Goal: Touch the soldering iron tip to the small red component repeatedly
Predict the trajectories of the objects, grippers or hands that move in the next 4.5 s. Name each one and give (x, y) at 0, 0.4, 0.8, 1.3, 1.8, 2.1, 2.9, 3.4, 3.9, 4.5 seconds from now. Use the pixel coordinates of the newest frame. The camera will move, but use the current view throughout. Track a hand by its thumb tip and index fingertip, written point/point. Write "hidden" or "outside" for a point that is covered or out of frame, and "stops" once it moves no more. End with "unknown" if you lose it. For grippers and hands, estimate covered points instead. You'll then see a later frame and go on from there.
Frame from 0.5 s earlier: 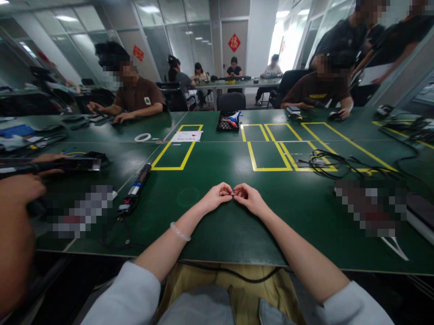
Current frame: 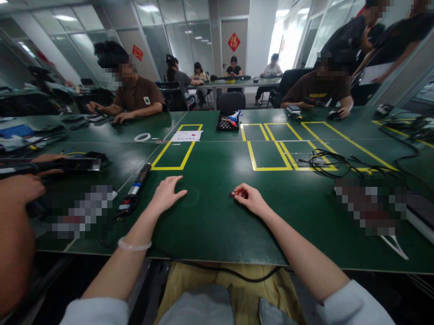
black corded soldering tool with blue label: (136, 189) (134, 189) (143, 185) (209, 179) (234, 178) (235, 178) (157, 185) (130, 188) stops
small red component: (233, 193) (232, 195) (230, 195) (232, 195) (234, 193) (234, 192) hidden hidden (185, 190) (233, 191)
left hand: (184, 191)/(181, 178) (137, 206)/(131, 196) (152, 203)/(142, 194) (212, 198)/(206, 184) (235, 199)/(233, 185) (238, 195)/(232, 182) (161, 198)/(151, 188) (134, 205)/(124, 199) (185, 184)/(188, 182) (233, 185)/(235, 190)

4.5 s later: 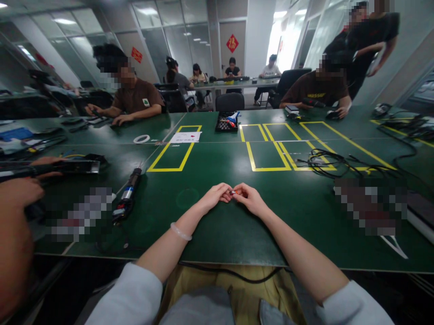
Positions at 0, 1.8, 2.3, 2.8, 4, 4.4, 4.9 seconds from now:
black corded soldering tool with blue label: (128, 192) (128, 192) (148, 187) (211, 180) (212, 181) (156, 188) (129, 190)
left hand: (231, 186)/(233, 191) (132, 210)/(125, 202) (157, 203)/(147, 195) (217, 200)/(211, 185) (214, 198)/(208, 183) (159, 200)/(150, 190) (134, 206)/(125, 200)

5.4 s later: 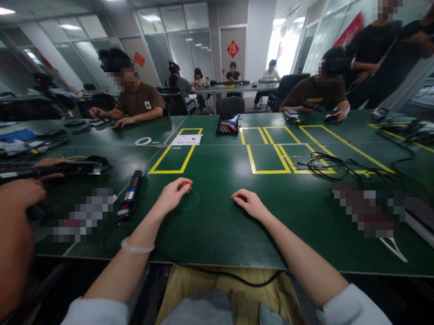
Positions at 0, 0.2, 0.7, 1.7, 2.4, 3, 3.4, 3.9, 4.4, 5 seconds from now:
black corded soldering tool with blue label: (131, 194) (131, 194) (131, 194) (131, 194) (133, 190) (176, 186) (210, 183) (231, 183) (230, 183) (169, 188)
small red component: (189, 189) (223, 192) (234, 195) (234, 196) (233, 197) (232, 197) (232, 196) (232, 198) hidden hidden
left hand: (190, 185)/(192, 184) (227, 187)/(231, 185) (235, 193)/(234, 194) (235, 200)/(233, 194) (145, 201)/(134, 193) unknown
right hand: (235, 198)/(233, 200) (236, 196)/(234, 191) (236, 196)/(236, 192) (236, 199)/(236, 195) (235, 200)/(235, 197) (235, 199)/(235, 197) (235, 198)/(234, 195) (235, 199)/(234, 199) stops

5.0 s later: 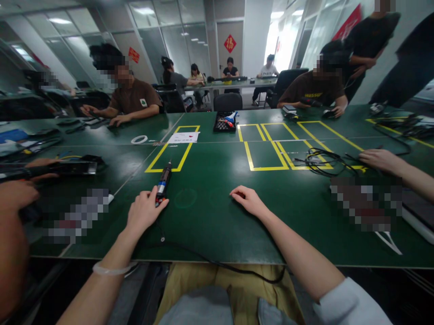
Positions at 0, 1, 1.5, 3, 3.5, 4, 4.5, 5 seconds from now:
black corded soldering tool with blue label: (161, 187) (121, 193) (121, 193) (121, 193) (122, 195) (132, 194) (191, 183) (216, 182)

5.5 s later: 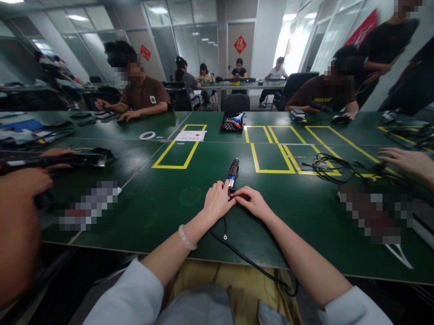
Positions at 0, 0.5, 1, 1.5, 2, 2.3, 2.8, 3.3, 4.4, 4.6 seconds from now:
black corded soldering tool with blue label: (232, 180) (204, 180) (134, 189) (131, 188) (131, 188) (131, 188) (131, 188) (131, 188) (165, 182) (170, 181)
small red component: hidden hidden hidden hidden (228, 192) (236, 192) (237, 191) (237, 194) stops
left hand: (236, 198)/(230, 183) (204, 197)/(199, 182) (138, 202)/(129, 193) (137, 197)/(129, 198) (233, 187)/(235, 183) (240, 188)/(241, 186) (238, 196)/(236, 191) (217, 195)/(216, 189) unknown
right hand: (237, 198)/(234, 197) (240, 197)/(237, 197) (238, 197)/(236, 198) (238, 197)/(236, 198) (240, 195)/(238, 187) (239, 195)/(238, 192) (238, 194)/(239, 192) (239, 197)/(239, 193) stops

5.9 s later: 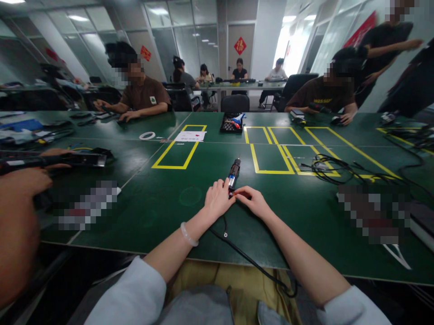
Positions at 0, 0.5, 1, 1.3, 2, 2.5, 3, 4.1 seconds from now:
black corded soldering tool with blue label: (232, 180) (180, 184) (136, 190) (142, 189) stops
left hand: (235, 196)/(229, 179) (180, 198)/(174, 185) (136, 206)/(125, 196) (149, 195)/(143, 194) (238, 191)/(241, 184) (239, 193)/(238, 194) (239, 196)/(237, 193) (215, 195)/(217, 191)

